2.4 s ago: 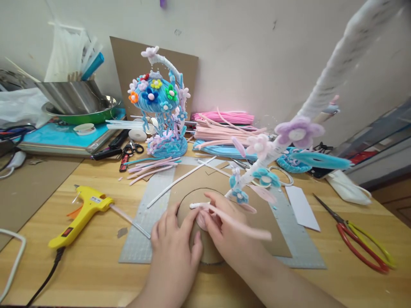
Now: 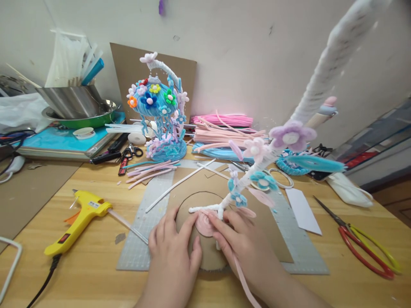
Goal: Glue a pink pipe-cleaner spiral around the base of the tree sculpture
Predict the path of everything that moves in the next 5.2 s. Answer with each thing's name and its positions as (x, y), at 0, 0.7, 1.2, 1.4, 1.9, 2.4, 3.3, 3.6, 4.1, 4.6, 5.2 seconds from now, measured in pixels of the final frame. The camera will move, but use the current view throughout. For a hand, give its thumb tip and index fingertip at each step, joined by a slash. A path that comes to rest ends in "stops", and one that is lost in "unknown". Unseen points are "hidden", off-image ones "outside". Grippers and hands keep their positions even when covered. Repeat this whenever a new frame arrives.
pink pipe cleaner with spiral end: (235, 260) (234, 246) (238, 243) (238, 243) (236, 242) (236, 244) (239, 235) stops
left hand: (189, 236)/(196, 215) (188, 235)/(196, 214) (188, 235)/(196, 214) (188, 235)/(196, 214) (189, 236)/(196, 215) (189, 236)/(197, 214) (201, 234)/(206, 210) (199, 226)/(205, 206) (184, 212)/(203, 205) (195, 219)/(212, 206) (195, 221)/(211, 209)
right hand: (219, 230)/(206, 217) (225, 221)/(210, 209) (226, 217)/(213, 211) (227, 215)/(215, 209) (227, 217)/(212, 209) (226, 220)/(211, 210) (229, 218)/(212, 208) stops

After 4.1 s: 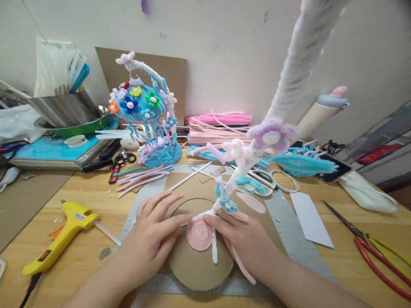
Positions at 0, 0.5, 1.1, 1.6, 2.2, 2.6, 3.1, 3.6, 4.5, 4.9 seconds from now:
left hand: (172, 225)/(193, 217) (185, 232)/(203, 218) (184, 236)/(201, 222) (180, 233)/(200, 219) (189, 236)/(202, 220) (190, 240)/(204, 222) (171, 223)/(174, 238) (186, 237)/(202, 220) (191, 248)/(201, 220) (193, 244)/(200, 225)

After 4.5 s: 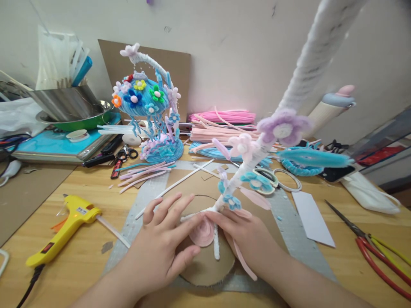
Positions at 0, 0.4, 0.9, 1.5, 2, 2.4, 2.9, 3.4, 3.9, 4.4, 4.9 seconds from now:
left hand: (193, 244)/(204, 216) (195, 240)/(202, 221) (182, 218)/(184, 226) (177, 214)/(169, 231) (181, 231)/(202, 221) (184, 233)/(203, 219) (172, 207)/(168, 187) (163, 203)/(163, 199) (162, 196)/(162, 193) (172, 206)/(157, 208) (170, 202)/(149, 208)

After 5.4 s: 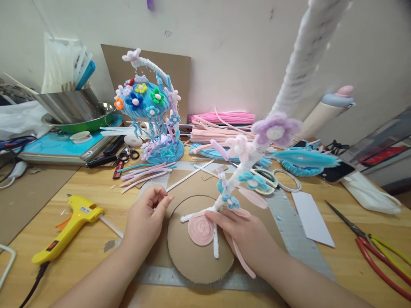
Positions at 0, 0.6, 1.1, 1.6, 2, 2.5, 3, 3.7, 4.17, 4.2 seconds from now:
left hand: (170, 195)/(166, 198) (172, 194)/(171, 183) (185, 203)/(184, 207) (162, 190)/(168, 182) (151, 202)/(169, 184) (166, 200)/(171, 197) (167, 200)/(155, 220) (193, 238)/(204, 219) stops

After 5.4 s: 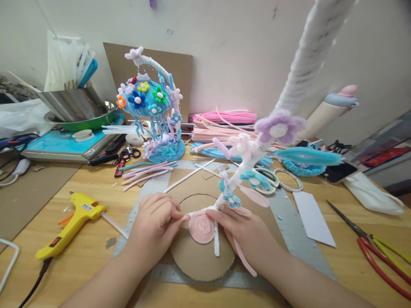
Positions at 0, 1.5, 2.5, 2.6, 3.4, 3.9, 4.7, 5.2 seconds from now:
pink pipe cleaner with spiral end: (238, 248) (238, 247) (237, 247) (237, 246) (237, 247) (236, 247) (238, 244) (239, 238)
left hand: (184, 212)/(178, 223) (189, 228)/(210, 219) (194, 231)/(213, 225) (195, 230)/(213, 226) (185, 228)/(201, 226) (183, 225)/(191, 233) (166, 245)/(174, 227) (89, 220)/(80, 214)
right hand: (227, 222)/(207, 213) (224, 222)/(206, 212) (225, 223)/(208, 214) (224, 222)/(208, 214) (224, 222)/(207, 212) (223, 222)/(206, 213) (226, 226)/(212, 212) (229, 225)/(222, 220)

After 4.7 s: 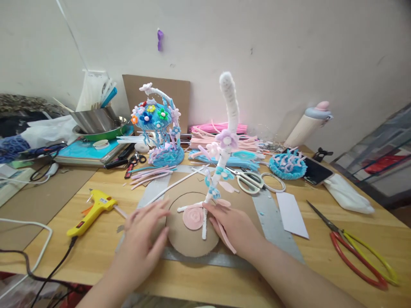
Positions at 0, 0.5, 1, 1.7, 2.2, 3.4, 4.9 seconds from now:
yellow hot glue gun: (95, 209) (97, 206) (125, 203) (198, 246) (264, 258) (225, 183) (244, 209)
pink pipe cleaner with spiral end: (220, 229) (221, 224) (212, 207) (219, 212) (219, 212) (194, 193) (190, 217)
white flowered tree sculpture on round cardboard base: (220, 169) (220, 169) (220, 169) (220, 169) (218, 168) (191, 170) (191, 170)
left hand: (164, 227)/(171, 214) (106, 209)/(99, 205) (125, 210)/(119, 197) (185, 279)/(190, 257) (175, 253)/(180, 198) (184, 211)/(191, 210) (186, 207)/(192, 206)
right hand: (213, 216)/(203, 206) (214, 215)/(210, 212) (237, 220)/(214, 207) (180, 265)/(176, 239) (248, 276)/(240, 245) (218, 191)/(214, 176) (232, 234)/(228, 211)

